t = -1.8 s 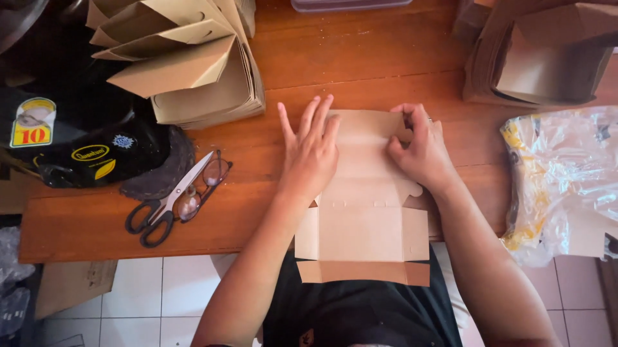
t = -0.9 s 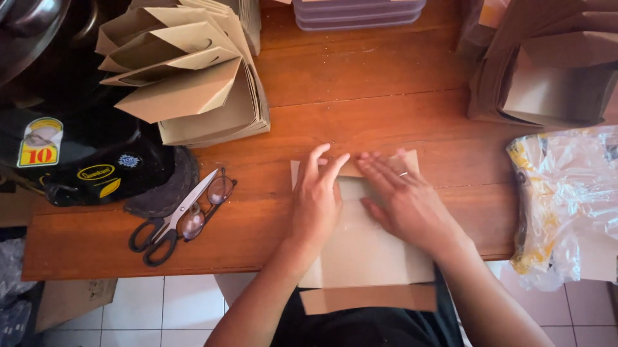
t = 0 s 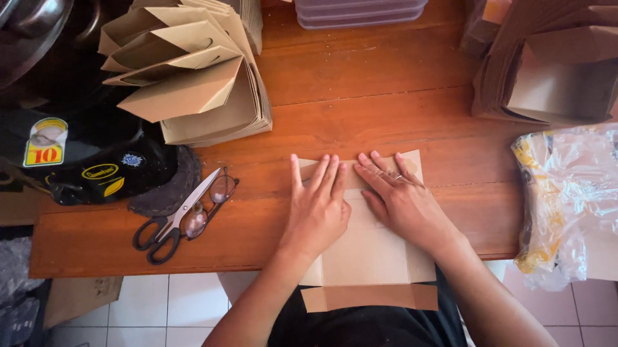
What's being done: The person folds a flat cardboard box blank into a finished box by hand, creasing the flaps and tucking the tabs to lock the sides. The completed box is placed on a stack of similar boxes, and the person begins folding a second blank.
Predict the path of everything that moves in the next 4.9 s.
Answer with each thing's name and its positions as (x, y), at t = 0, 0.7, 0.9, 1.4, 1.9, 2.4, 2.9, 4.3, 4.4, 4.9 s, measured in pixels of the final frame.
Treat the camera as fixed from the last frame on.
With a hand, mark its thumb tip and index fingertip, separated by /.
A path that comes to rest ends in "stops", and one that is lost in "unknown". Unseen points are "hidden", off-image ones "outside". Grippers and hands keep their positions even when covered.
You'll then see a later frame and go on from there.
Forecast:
brown cardboard box blank: (365, 231) (368, 237) (373, 240) (375, 236) (368, 228) (355, 217) (341, 201) (367, 234) (367, 233) (350, 225)
left hand: (340, 198)/(346, 167) (319, 188)/(319, 168) (318, 182)/(318, 169) (326, 185)/(328, 166) (330, 194)/(330, 169) (425, 209)/(409, 175) (380, 197)/(378, 190) (414, 206)/(411, 203) (407, 204)/(404, 203) (404, 205)/(398, 204)
right hand: (363, 195)/(358, 167) (398, 181)/(407, 146) (401, 168)/(416, 144) (420, 164)/(432, 156) (419, 150)/(417, 158) (424, 149)/(418, 144) (424, 153)/(414, 153) (441, 203)/(412, 204) (438, 200)/(410, 200) (416, 208)/(409, 195)

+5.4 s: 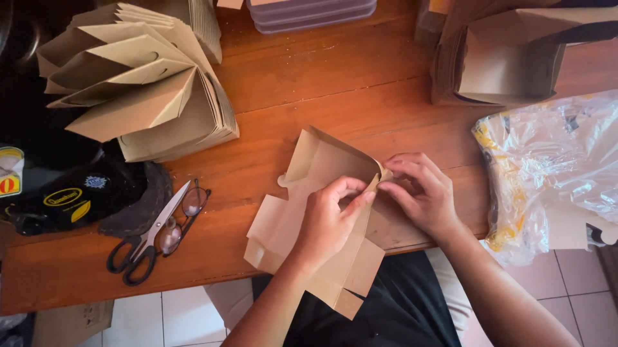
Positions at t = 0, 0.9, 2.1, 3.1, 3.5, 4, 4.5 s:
brown cardboard box blank: (321, 214) (320, 217) (318, 214) (333, 190) (331, 193) (325, 180) (334, 171)
left hand: (372, 193)/(368, 189) (375, 197)/(370, 191) (371, 190)/(375, 177) (351, 171)/(342, 167) (353, 184)/(347, 170) (368, 199)/(355, 204) (379, 187)/(363, 188)
right hand: (376, 183)/(385, 165) (381, 186)/(387, 166) (380, 183)/(386, 168) (397, 186)/(380, 167) (372, 202)/(374, 181) (371, 197)/(383, 189) (386, 182)/(399, 181)

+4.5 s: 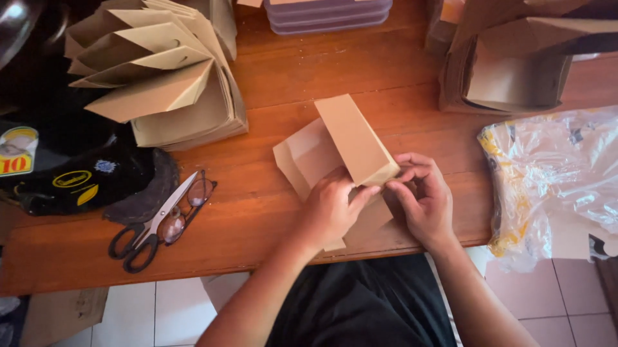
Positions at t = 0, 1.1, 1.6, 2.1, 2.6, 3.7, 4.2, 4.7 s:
brown cardboard box blank: (340, 169) (323, 153) (334, 148) (328, 166) (325, 162) (323, 162) (322, 174) (354, 146)
left hand: (384, 184)/(368, 186) (372, 174)/(365, 174) (357, 174)/(364, 162) (351, 150)/(349, 148) (342, 149)/(349, 153) (370, 187)/(370, 190) (366, 190)/(361, 184) (349, 199)/(352, 179)
right hand: (390, 183)/(403, 182) (385, 177)/(380, 161) (372, 186)/(411, 147) (368, 193)/(397, 158) (381, 238)/(375, 177) (377, 183)/(392, 180) (375, 190)/(382, 174) (394, 182)/(438, 180)

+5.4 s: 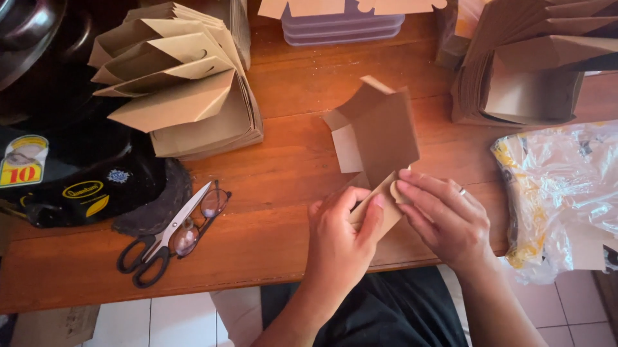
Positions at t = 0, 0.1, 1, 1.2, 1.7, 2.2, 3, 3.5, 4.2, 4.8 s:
brown cardboard box blank: (377, 159) (372, 159) (370, 173) (364, 172) (360, 176) (352, 177) (362, 175) (344, 194) (344, 204) (343, 211)
left hand: (378, 201)/(376, 213) (375, 200)/(371, 211) (377, 202)/(381, 200) (379, 202)/(382, 199) (380, 211)/(382, 185) (398, 219)/(406, 189) (411, 237)/(383, 198) (393, 222)/(389, 224) (397, 226)/(395, 223) (397, 231)/(397, 223)
right hand: (401, 199)/(400, 185) (399, 208)/(393, 193) (404, 220)/(392, 207) (404, 219)/(394, 209) (391, 213)/(405, 183) (405, 217)/(424, 180) (421, 199)/(418, 195) (428, 210)/(430, 205) (409, 212)/(414, 214) (412, 219)/(415, 220)

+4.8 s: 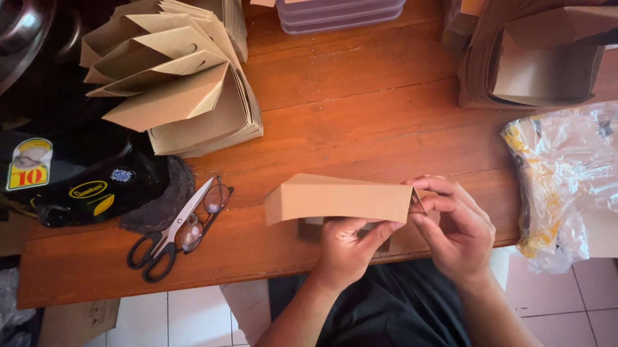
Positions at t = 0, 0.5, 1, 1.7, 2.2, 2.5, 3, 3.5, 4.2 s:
brown cardboard box blank: (343, 204) (337, 193) (338, 203) (394, 172) (391, 200) (374, 213) (398, 177) (406, 186) (405, 176)
left hand: (398, 223)/(398, 215) (382, 215)/(378, 219) (386, 217)/(386, 202) (412, 246)/(423, 218) (334, 202)/(325, 187) (323, 196)/(305, 190) (338, 212)/(334, 208) (359, 212)/(358, 207) (362, 214)/(365, 201)
right hand: (414, 211)/(417, 211) (405, 219)/(404, 213) (411, 214)/(406, 209) (469, 179)/(464, 163) (435, 161)/(443, 152) (402, 201)/(410, 193) (378, 212)/(378, 206) (372, 216)/(386, 217) (380, 207)/(389, 200)

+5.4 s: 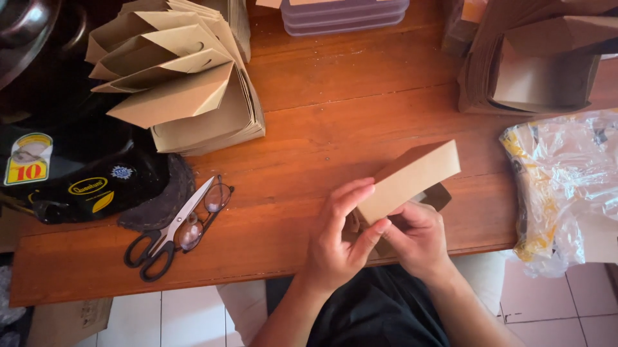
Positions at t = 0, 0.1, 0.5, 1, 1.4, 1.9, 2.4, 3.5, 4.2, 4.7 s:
brown cardboard box blank: (406, 191) (405, 191) (401, 187) (385, 226) (382, 213) (375, 208) (368, 211) (368, 210) (357, 206) (367, 215)
left hand: (383, 223)/(369, 188) (379, 222)/(362, 189) (360, 215)/(346, 177) (324, 195)/(325, 160) (325, 171)/(315, 152) (318, 183)/(322, 158) (328, 199)/(337, 165) (340, 189)/(340, 153) (333, 179)/(314, 158) (328, 211)/(334, 180)
right hand: (375, 220)/(379, 219) (376, 221)/(377, 213) (376, 207)/(372, 212) (417, 187)/(435, 165) (418, 164)/(422, 137) (413, 167)/(406, 154) (391, 185)/(378, 160) (381, 175)/(374, 151) (389, 195)/(390, 168) (416, 211)/(411, 192)

